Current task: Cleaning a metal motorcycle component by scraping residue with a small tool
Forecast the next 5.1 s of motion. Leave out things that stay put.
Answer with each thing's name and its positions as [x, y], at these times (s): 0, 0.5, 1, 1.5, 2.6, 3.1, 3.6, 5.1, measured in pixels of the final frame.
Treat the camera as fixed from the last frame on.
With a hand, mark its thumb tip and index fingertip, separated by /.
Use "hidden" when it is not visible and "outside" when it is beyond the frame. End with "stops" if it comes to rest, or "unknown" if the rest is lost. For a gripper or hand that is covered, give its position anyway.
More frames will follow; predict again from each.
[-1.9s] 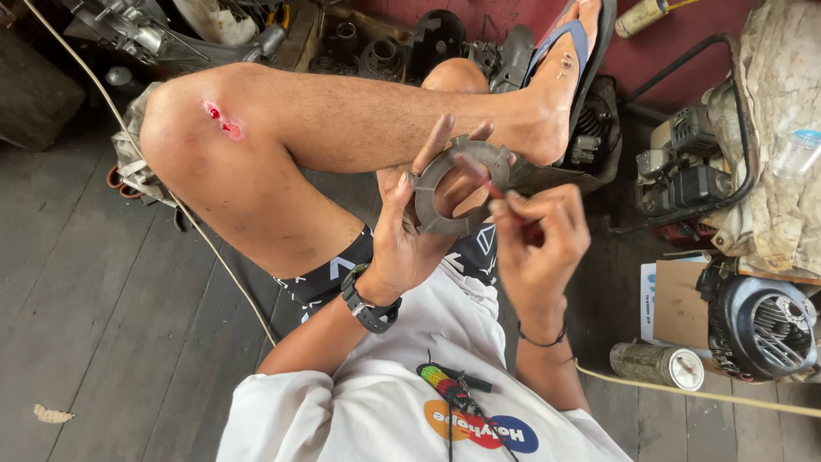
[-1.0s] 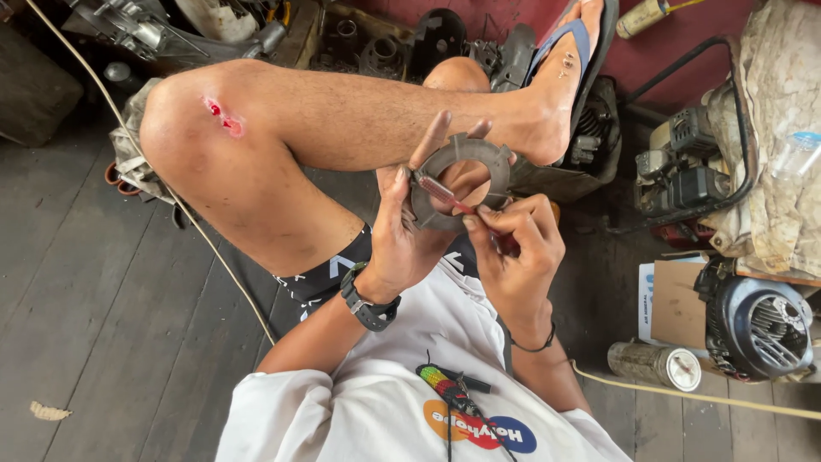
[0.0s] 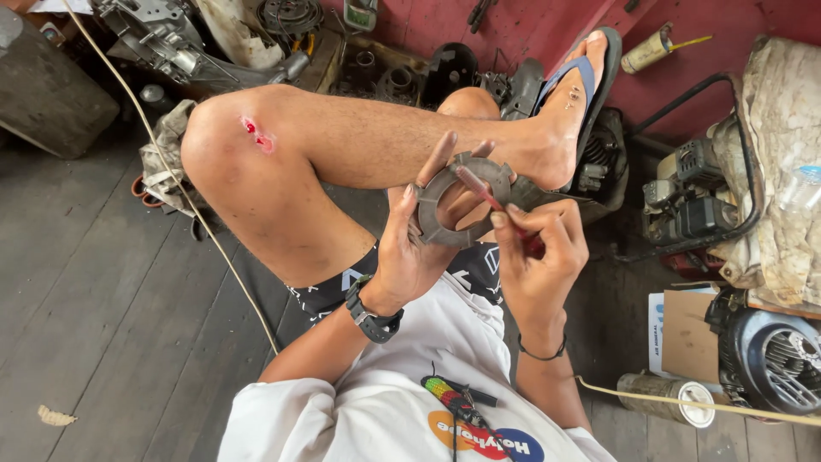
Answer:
gray metal clutch plate ring: [464, 200] [460, 200] [460, 195] [459, 203] [455, 200] [454, 202] [453, 201] [431, 198]
small red-handled brush tool: [496, 205] [480, 214] [460, 223] [485, 216] [492, 198] [492, 202] [482, 208] [471, 208]
left hand: [414, 184]/[452, 130] [406, 183]/[444, 126] [406, 182]/[445, 122] [407, 190]/[445, 138] [403, 188]/[443, 131] [403, 188]/[443, 130] [402, 189]/[437, 137] [378, 182]/[418, 130]
right hand: [496, 211]/[504, 218] [480, 219]/[491, 225] [462, 228]/[476, 231] [484, 222]/[495, 230] [494, 207]/[504, 218] [493, 210]/[504, 220] [480, 216]/[494, 229] [471, 212]/[483, 226]

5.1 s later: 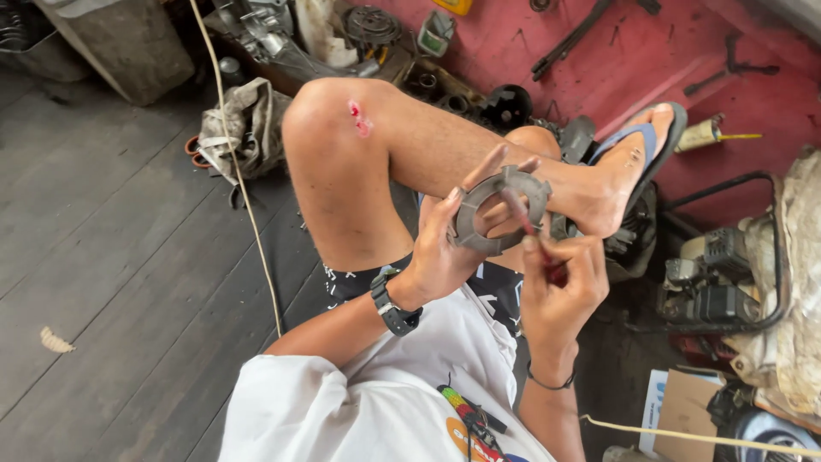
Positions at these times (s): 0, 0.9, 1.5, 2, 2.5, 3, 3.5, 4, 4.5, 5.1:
gray metal clutch plate ring: [500, 210] [473, 229] [461, 222] [459, 211] [468, 220] [460, 236] [458, 240] [463, 256] stops
small red-handled brush tool: [530, 230] [487, 245] [507, 230] [525, 216] [463, 246] [469, 255] [479, 259] [491, 255] [508, 250] [493, 257]
left hand: [457, 184]/[503, 147] [433, 210]/[476, 164] [409, 198]/[457, 152] [414, 190]/[469, 165] [421, 196]/[477, 190] [422, 210]/[453, 187] [419, 217]/[470, 190] [424, 226]/[478, 205] [428, 217]/[473, 215] [426, 215]/[486, 213]
right hand: [530, 234]/[536, 250] [489, 258]/[501, 265] [715, 133]/[669, 189] [523, 222]/[544, 237] [468, 259]/[479, 261] [473, 265]/[484, 271] [482, 274]/[494, 274] [492, 268]/[502, 267] [505, 256]/[515, 259] [489, 261]/[501, 263]

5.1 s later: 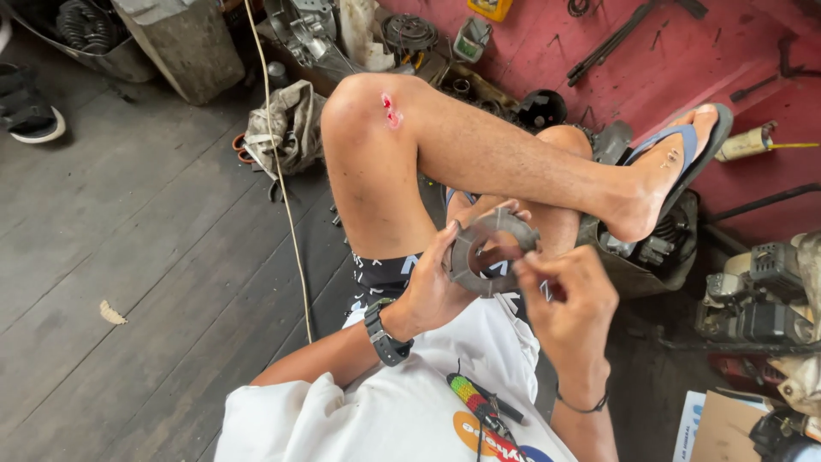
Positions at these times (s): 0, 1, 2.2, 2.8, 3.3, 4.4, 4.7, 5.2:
gray metal clutch plate ring: [493, 253] [487, 253] [477, 249] [476, 248] [475, 248] [485, 262] stops
small red-handled brush tool: [518, 257] [534, 249] [491, 262] [502, 255] [499, 256] [510, 269] [520, 261] [504, 274]
left hand: [453, 212]/[513, 212] [450, 222]/[504, 204] [442, 218]/[499, 200] [437, 217]/[491, 233] [438, 217]/[487, 259] [446, 231]/[496, 220] [442, 225]/[498, 205] [442, 233]/[500, 264]
right hand: [514, 260]/[526, 262] [540, 263]/[549, 262] [496, 276]/[507, 272] [509, 267]/[517, 260] [501, 270]/[511, 264] [509, 273]/[520, 275] [519, 266]/[532, 269] [505, 280]/[517, 278]

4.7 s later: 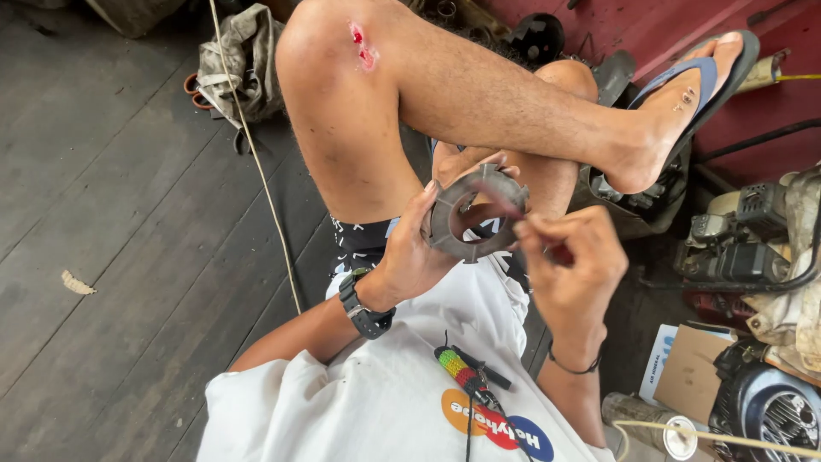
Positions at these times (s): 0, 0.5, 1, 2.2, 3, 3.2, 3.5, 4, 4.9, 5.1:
small red-handled brush tool: [518, 216] [500, 231] [493, 236] [536, 208] [523, 218] [500, 225] [514, 212] [515, 208] [527, 208] [527, 207]
left hand: [433, 179]/[495, 153] [432, 187]/[497, 220] [434, 179]/[500, 174] [444, 181]/[507, 161] [439, 176]/[506, 172] [426, 174]/[506, 205] [425, 188]/[491, 151] stops
right hand: [518, 221]/[531, 224] [502, 237]/[515, 235] [495, 243]/[508, 239] [537, 219]/[550, 218] [522, 223]/[533, 222] [505, 230]/[514, 230] [517, 226]/[533, 224] [518, 223]/[531, 223] [525, 220]/[542, 221] [530, 221]/[544, 222]

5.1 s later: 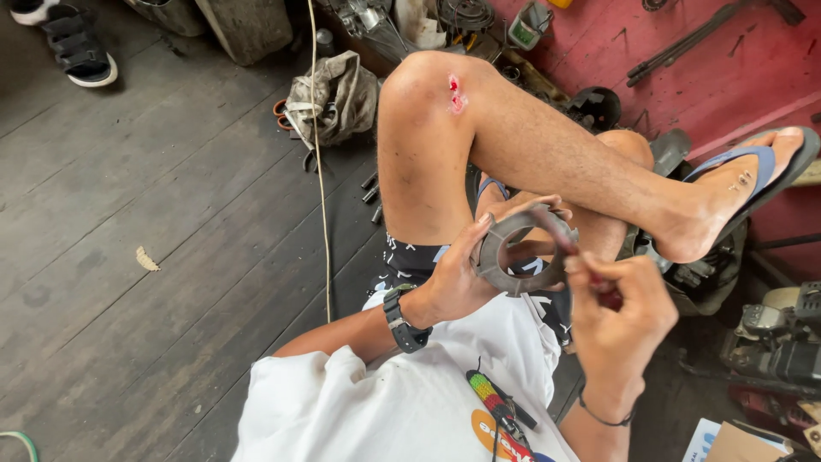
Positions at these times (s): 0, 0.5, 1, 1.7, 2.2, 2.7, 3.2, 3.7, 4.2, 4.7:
small red-handled brush tool: [572, 252] [545, 262] [542, 271] [579, 258] [561, 264] [536, 275] [537, 275] [554, 272] [571, 265] [565, 270]
left hand: [485, 217]/[549, 195] [493, 220]/[555, 201] [492, 221]/[541, 253] [497, 218]/[561, 204] [492, 219]/[552, 206] [488, 201]/[564, 241] [492, 219]/[558, 214] stops
right hand: [574, 265]/[588, 268] [546, 275]/[561, 277] [547, 283]/[558, 284] [579, 265]/[592, 268] [559, 271]/[570, 271] [538, 283]/[548, 277] [539, 284]/[551, 279] [553, 279]/[564, 278] [574, 272]/[583, 271] [564, 279]/[572, 276]

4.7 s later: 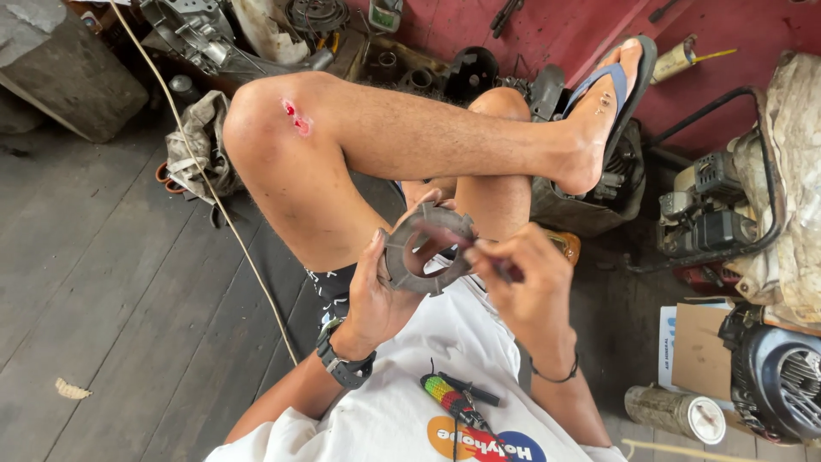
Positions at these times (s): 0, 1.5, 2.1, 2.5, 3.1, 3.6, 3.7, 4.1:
small red-handled brush tool: [467, 244] [477, 241] [466, 253] [450, 258] [476, 241] [461, 249] [484, 230] [450, 261]
left hand: [379, 226]/[436, 190] [386, 224]/[442, 186] [383, 220]/[453, 205] [375, 216]/[455, 224] [391, 224]/[447, 188] [387, 225]/[436, 188] [390, 228]/[443, 190] [391, 228]/[447, 189]
right hand: [469, 253]/[475, 248] [478, 248]/[487, 243] [469, 257]/[475, 251] [456, 264]/[465, 254] [476, 247]/[485, 243] [467, 254]/[476, 250] [485, 240]/[493, 237] [455, 266]/[463, 258]

